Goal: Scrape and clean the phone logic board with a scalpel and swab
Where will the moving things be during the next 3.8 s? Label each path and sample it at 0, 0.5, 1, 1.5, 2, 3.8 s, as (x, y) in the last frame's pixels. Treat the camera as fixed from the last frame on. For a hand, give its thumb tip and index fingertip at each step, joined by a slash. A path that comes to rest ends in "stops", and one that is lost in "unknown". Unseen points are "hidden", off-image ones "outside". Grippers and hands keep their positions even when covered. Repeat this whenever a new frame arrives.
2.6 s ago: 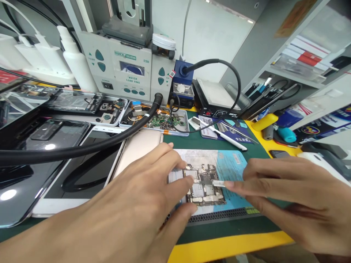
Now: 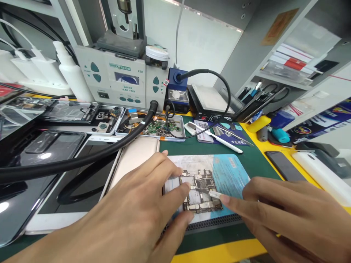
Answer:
gold-handled scalpel: hidden hidden hidden (259, 187) (249, 190) (213, 196)
left hand: (184, 200)/(187, 206) (177, 198)/(193, 185) (177, 197)/(195, 187) (178, 199)/(191, 189) (186, 196)/(189, 190) (185, 197)/(189, 190)

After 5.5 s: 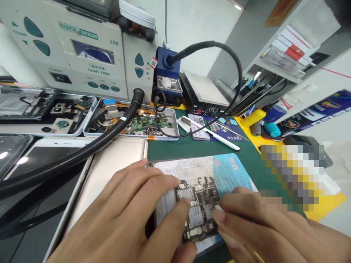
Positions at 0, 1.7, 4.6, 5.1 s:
left hand: (177, 217)/(184, 210) (184, 225)/(187, 211) (178, 220)/(187, 208) (181, 222)/(185, 211)

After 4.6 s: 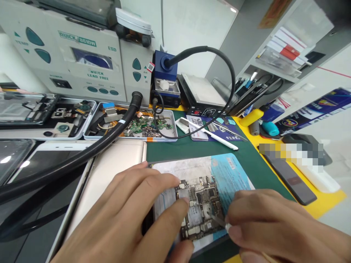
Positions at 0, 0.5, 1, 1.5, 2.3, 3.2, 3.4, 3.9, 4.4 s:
gold-handled scalpel: hidden hidden (250, 248) (273, 194) (252, 180) (241, 167) (241, 165) (229, 162) (227, 157)
left hand: (176, 219)/(185, 207) (179, 221)/(182, 210) (180, 223)/(184, 214) (180, 223)/(187, 205) (182, 238)/(189, 217) (181, 237)/(172, 245) (182, 232)/(173, 240) (181, 233)/(172, 241) (182, 235)/(171, 244)

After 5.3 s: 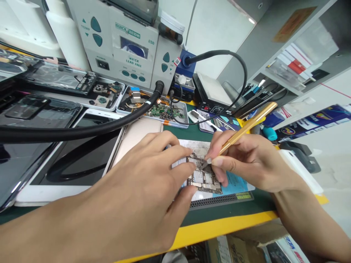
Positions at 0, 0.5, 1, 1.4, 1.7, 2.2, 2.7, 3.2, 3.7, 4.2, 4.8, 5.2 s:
gold-handled scalpel: (239, 134) (244, 144) (254, 152) (262, 156) (248, 148) (252, 147) (251, 148) (249, 147) (254, 146) (260, 150) (267, 147) (276, 146)
left hand: (194, 182)/(186, 189) (194, 180)/(192, 182) (197, 179)/(187, 190) (198, 181)/(189, 188) (198, 181)/(188, 187) (193, 182)/(192, 182) (190, 179)/(202, 171) (194, 179)/(195, 179) (196, 179)/(197, 178) (195, 179)/(196, 179) (198, 179)/(204, 170) (198, 182)/(207, 168)
right hand: (212, 161)/(213, 160) (216, 165)/(214, 164) (216, 169)/(216, 165) (217, 169)/(222, 174) (215, 165)/(220, 172) (213, 160)/(222, 161) (208, 163)/(220, 162) (207, 163)/(214, 166) (213, 159)/(218, 163) (210, 166)/(218, 166) (219, 159)/(227, 166) (225, 155)/(231, 164)

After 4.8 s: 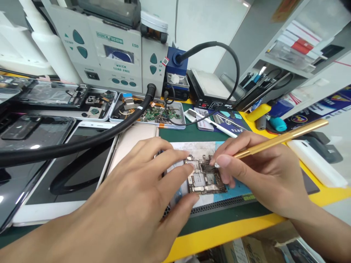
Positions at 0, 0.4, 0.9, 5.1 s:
gold-handled scalpel: (266, 145) (277, 144) (292, 147) (301, 123)
left hand: (194, 185)/(201, 175) (194, 188)/(204, 172) (197, 205)/(204, 184) outside
right hand: (213, 162)/(224, 169) (219, 159)/(228, 166) (225, 164)/(236, 167) (263, 123)/(257, 131)

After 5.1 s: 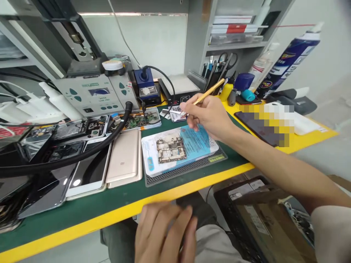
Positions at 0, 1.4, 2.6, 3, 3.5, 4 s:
left hand: (183, 222)/(191, 217) (211, 193)/(205, 176) (191, 203)/(193, 190) (206, 193)/(205, 178) (203, 198)/(204, 187) (190, 205)/(193, 207)
right hand: (174, 105)/(189, 110) (180, 100)/(193, 106) (181, 99)/(193, 106) (179, 100)/(191, 107) (178, 100)/(192, 107) (178, 103)/(192, 107)

